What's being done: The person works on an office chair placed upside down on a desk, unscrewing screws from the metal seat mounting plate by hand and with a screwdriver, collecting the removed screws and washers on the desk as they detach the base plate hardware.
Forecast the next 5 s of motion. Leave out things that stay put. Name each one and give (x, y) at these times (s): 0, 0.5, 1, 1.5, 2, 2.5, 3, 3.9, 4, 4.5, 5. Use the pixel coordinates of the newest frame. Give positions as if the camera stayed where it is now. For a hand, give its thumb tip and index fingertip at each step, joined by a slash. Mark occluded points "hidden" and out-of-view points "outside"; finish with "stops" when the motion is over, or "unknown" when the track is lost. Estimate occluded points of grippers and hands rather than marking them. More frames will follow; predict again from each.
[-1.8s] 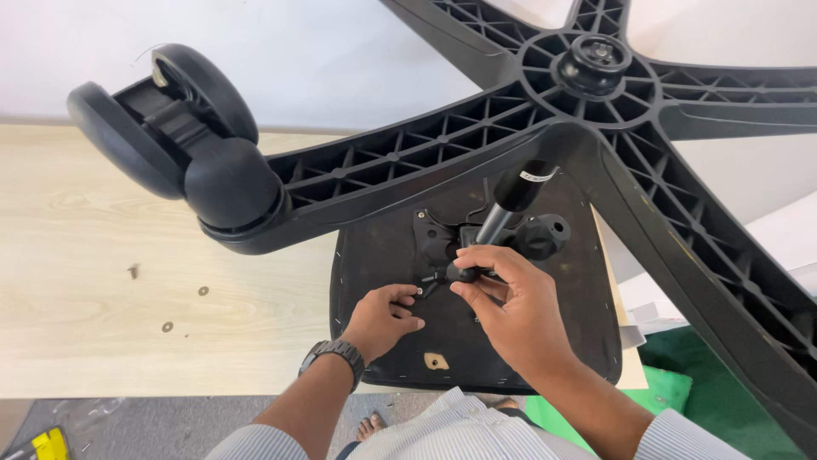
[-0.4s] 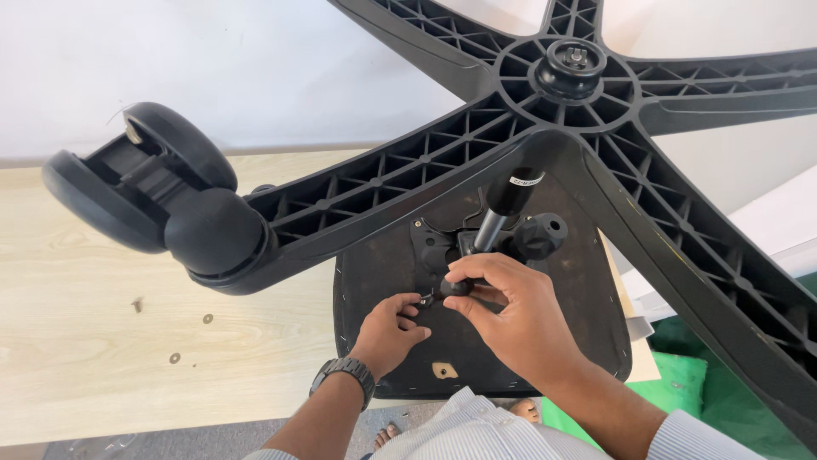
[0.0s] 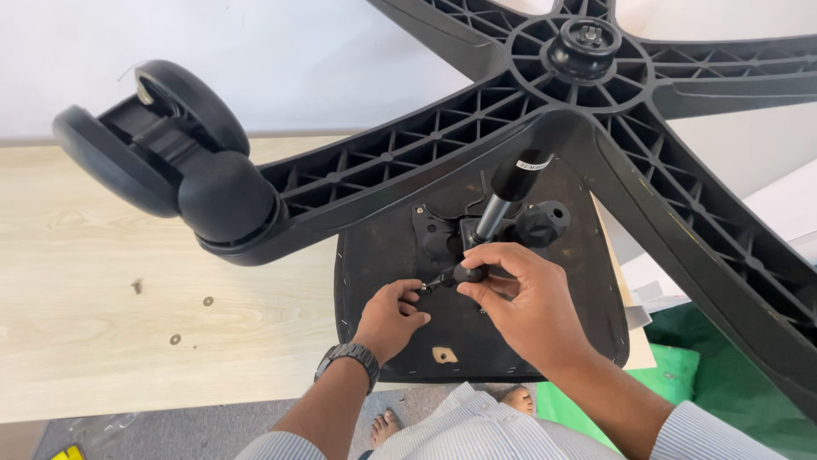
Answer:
black-handled screwdriver: (462, 273) (459, 279) (457, 279) (459, 280) (458, 280) (459, 279) (460, 279) (449, 269) (449, 271) (441, 274) (447, 263)
left hand: (424, 320)/(419, 288) (425, 320)/(420, 288) (425, 320)/(421, 288) (426, 319)/(420, 289) (426, 319)/(420, 288) (426, 320)/(419, 289) (426, 319)/(420, 289) (425, 319)/(419, 290) (426, 320)/(418, 290) (447, 297)/(435, 253) (461, 278)/(453, 248)
right hand: (463, 287)/(465, 262) (459, 294)/(462, 272) (456, 295)/(459, 270) (458, 296)/(464, 272) (457, 296)/(460, 274) (458, 293)/(461, 271) (458, 294)/(462, 272) (456, 278)/(444, 252) (455, 278)/(440, 254) (445, 291)/(433, 255) (448, 277)/(445, 234)

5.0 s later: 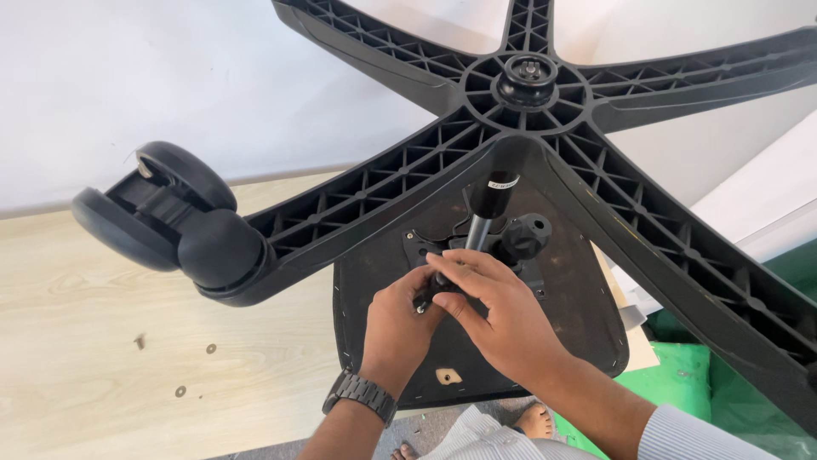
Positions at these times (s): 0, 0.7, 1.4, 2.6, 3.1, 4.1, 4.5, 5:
black-handled screwdriver: (435, 286) (436, 297) (437, 303) (444, 309) (435, 315) (441, 311) (439, 316) (434, 320)
left hand: (451, 298)/(442, 270) (459, 305)/(446, 275) (461, 313)/(443, 279) (458, 322)/(433, 298) (453, 326)/(435, 296) (458, 322)/(445, 290) (457, 329)/(432, 300) (452, 335)/(434, 306)
right hand: (436, 301)/(428, 259) (448, 301)/(433, 272) (453, 306)/(439, 280) (446, 323)/(441, 296) (442, 327)/(429, 304) (455, 320)/(434, 293) (450, 333)/(431, 297) (444, 337)/(425, 313)

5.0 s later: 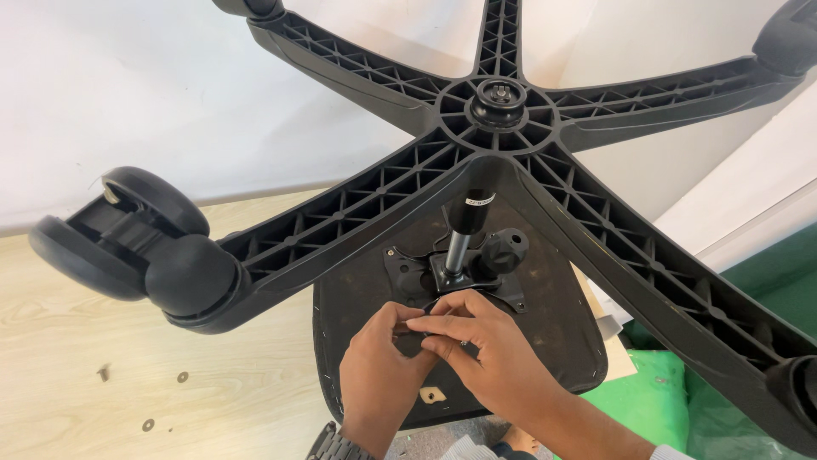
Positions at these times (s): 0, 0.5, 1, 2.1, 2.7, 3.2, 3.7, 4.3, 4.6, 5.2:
black-handled screwdriver: (419, 331) (423, 326) (428, 331) (420, 327) (424, 314) (419, 312) (418, 309) (416, 299) (412, 298) (408, 304)
left hand: (437, 345)/(418, 317) (438, 341)/(421, 317) (439, 348)/(418, 312) (431, 348)/(411, 317) (438, 336)/(415, 301) (433, 325)/(411, 313) (433, 323)/(415, 307) (431, 318)/(418, 287) (426, 317)/(402, 306) (423, 319)/(411, 296)
right hand: (428, 348)/(409, 324) (428, 347)/(413, 311) (435, 349)/(417, 316) (423, 342)/(413, 308) (430, 329)/(421, 292) (420, 324)/(405, 292) (423, 320)/(408, 291) (423, 304)/(409, 274) (416, 307)/(404, 279) (409, 312)/(395, 288)

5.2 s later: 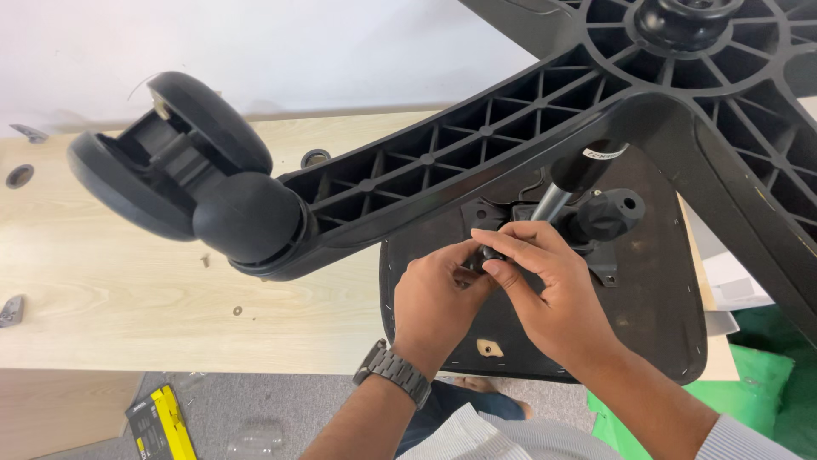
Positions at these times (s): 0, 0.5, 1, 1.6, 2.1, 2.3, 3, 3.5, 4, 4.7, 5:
black-handled screwdriver: (485, 257) (489, 263) (492, 259) (496, 252) (489, 241) (493, 245) (484, 239) (487, 241) (490, 246) (492, 239) (486, 240)
left hand: (498, 275)/(487, 248) (506, 282)/(490, 250) (504, 278)/(487, 250) (502, 271)/(489, 243) (501, 260)/(483, 230) (507, 268)/(483, 245) (492, 261)/(473, 240) (500, 265)/(479, 240) (505, 269)/(481, 244) (516, 262)/(495, 231) (502, 263)/(483, 238)
right hand: (487, 266)/(474, 237) (497, 271)/(484, 240) (495, 268)/(486, 235) (494, 269)/(484, 230) (499, 250)/(482, 217) (494, 258)/(483, 225) (487, 264)/(485, 221) (493, 258)/(478, 225) (497, 252)/(484, 228) (500, 248)/(481, 220) (493, 248)/(476, 218)

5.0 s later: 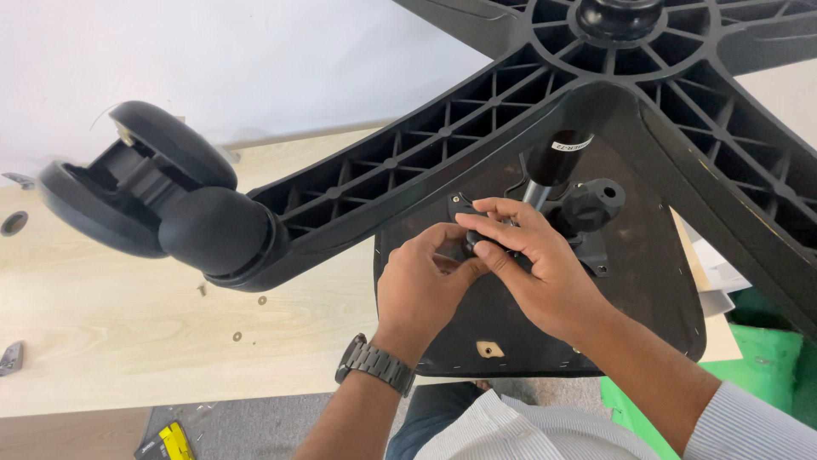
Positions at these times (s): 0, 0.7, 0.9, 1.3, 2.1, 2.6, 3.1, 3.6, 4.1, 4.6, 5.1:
left hand: (490, 262)/(470, 240) (492, 264)/(470, 248) (493, 269)/(463, 254) (491, 270)/(474, 255) (498, 262)/(469, 248) (496, 259)/(481, 232) (495, 267)/(469, 258) (490, 269)/(477, 252) (491, 265)/(474, 236) (489, 258)/(475, 230) (488, 250)/(479, 227)
right hand: (479, 248)/(460, 221) (475, 262)/(460, 231) (481, 263)/(466, 227) (477, 265)/(464, 237) (481, 255)/(468, 225) (488, 247)/(464, 223) (482, 262)/(472, 230) (478, 262)/(471, 225) (484, 250)/(470, 216) (481, 244)/(463, 211) (485, 235)/(465, 214)

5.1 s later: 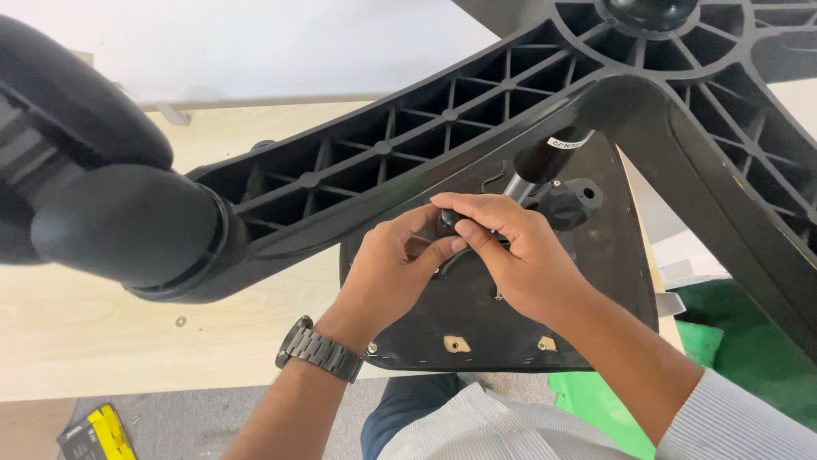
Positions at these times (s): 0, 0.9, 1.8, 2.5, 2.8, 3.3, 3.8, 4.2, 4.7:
black-handled screwdriver: (448, 220) (448, 233) (444, 232) (442, 233) (447, 242) (444, 243) (442, 248) (449, 239) (447, 238)
left hand: (463, 242)/(455, 217) (466, 259)/(443, 236) (465, 260)/(430, 233) (463, 258)/(433, 232) (468, 261)/(444, 238) (462, 261)/(447, 236) (461, 263)/(446, 246) (471, 263)/(444, 231) (468, 261)/(431, 243)
right hand: (461, 227)/(441, 202) (442, 248)/(432, 219) (451, 240)/(429, 213) (451, 238)/(429, 217) (453, 248)/(435, 220) (452, 263)/(436, 226) (451, 260)/(429, 230) (455, 247)/(434, 220) (456, 251)/(439, 218)

